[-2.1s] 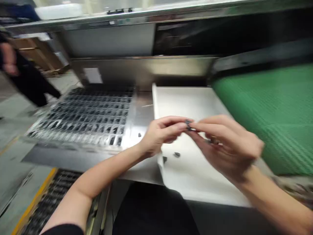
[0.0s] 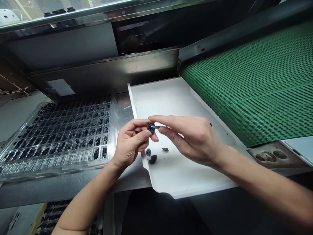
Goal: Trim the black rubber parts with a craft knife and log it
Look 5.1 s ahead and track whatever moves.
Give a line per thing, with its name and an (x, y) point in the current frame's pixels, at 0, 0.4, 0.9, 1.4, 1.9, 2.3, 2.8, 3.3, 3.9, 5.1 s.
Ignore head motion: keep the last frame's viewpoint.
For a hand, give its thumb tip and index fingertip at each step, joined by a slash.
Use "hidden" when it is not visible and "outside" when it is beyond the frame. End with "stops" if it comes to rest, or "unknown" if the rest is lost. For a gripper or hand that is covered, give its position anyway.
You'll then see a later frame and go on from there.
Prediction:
metal craft knife: (162, 127) (162, 128) (162, 125) (171, 127) (172, 125) (185, 123) (181, 119) (179, 120) (180, 119) hidden
small black rubber part: (151, 127) (150, 126) (150, 128) (157, 127) (152, 117) (155, 117) (151, 117) (147, 123) hidden hidden
left hand: (152, 130)/(151, 123) (150, 128)/(150, 122) (150, 129)/(151, 123) (157, 131)/(158, 126) (152, 109)/(154, 109) (156, 112)/(156, 112) (152, 114)/(151, 113) (164, 125)/(160, 113) (159, 124)/(161, 116) (159, 128)/(165, 109)
right hand: (162, 126)/(151, 121) (163, 127)/(151, 119) (164, 125)/(153, 118) (156, 128)/(150, 116) (164, 122)/(159, 122) (165, 121)/(158, 124) (164, 118)/(164, 123) (161, 117)/(166, 126) (159, 120)/(167, 129) unknown

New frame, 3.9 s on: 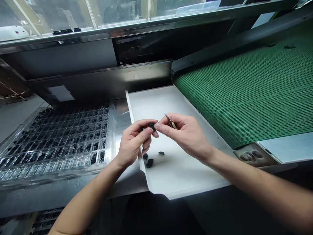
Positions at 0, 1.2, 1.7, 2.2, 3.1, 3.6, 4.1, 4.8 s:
metal craft knife: (172, 123) hidden (165, 138) (162, 128) (138, 170) stops
small black rubber part: (153, 127) (154, 126) (141, 129) (102, 221) hidden hidden hidden hidden
black pen: hidden (53, 179) (53, 179) (53, 179) (53, 179) (53, 179) (53, 179) (61, 161)
white paper log pad: hidden (50, 174) (50, 174) (50, 174) (50, 174) (50, 174) (50, 174) (36, 186)
left hand: (154, 128)/(156, 121) (154, 132)/(160, 115) (139, 134)/(149, 118) (99, 225)/(110, 204) (152, 153)/(154, 148) unknown

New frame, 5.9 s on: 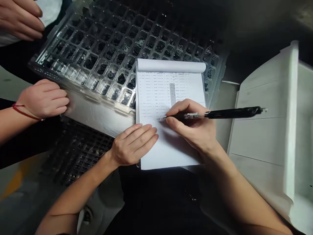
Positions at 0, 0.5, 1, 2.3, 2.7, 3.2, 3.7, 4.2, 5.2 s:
black pen: (213, 115) (202, 119) (197, 121) (202, 121) (202, 121) (203, 120) (202, 120) stops
white paper log pad: (171, 115) (169, 106) (169, 107) stops
right hand: (165, 118)/(169, 119) (163, 120)/(168, 122) (162, 122)/(166, 123) (163, 122)/(167, 124) (164, 121)/(168, 125) (166, 120)/(169, 124) stops

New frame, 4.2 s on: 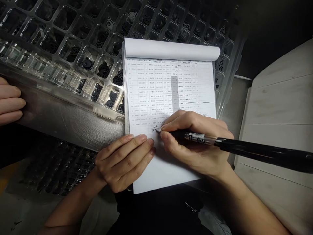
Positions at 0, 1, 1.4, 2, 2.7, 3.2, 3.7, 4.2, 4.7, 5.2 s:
black pen: (234, 146) (231, 145) (230, 143) (230, 143) (232, 144) (231, 143) (242, 141) (203, 148) (216, 160) (216, 160)
white paper log pad: (171, 114) (172, 114) (171, 114) (172, 114) (171, 115) (171, 115) (171, 116) (176, 136) (186, 139) (186, 139)
left hand: (144, 154)/(154, 151) (144, 155)/(154, 152) (142, 154)/(153, 151) (145, 155)/(154, 151) (144, 154)/(154, 152) (145, 155)/(155, 151) (145, 152)/(154, 150) (127, 169)/(131, 166) (147, 204)/(143, 188) outside
right hand: (164, 131)/(170, 138) (165, 132)/(171, 139) (164, 132)/(169, 136) (164, 130)/(170, 137) (166, 130)/(171, 138) (167, 129)/(173, 137) (167, 129)/(173, 136) (212, 119)/(188, 107) outside unknown

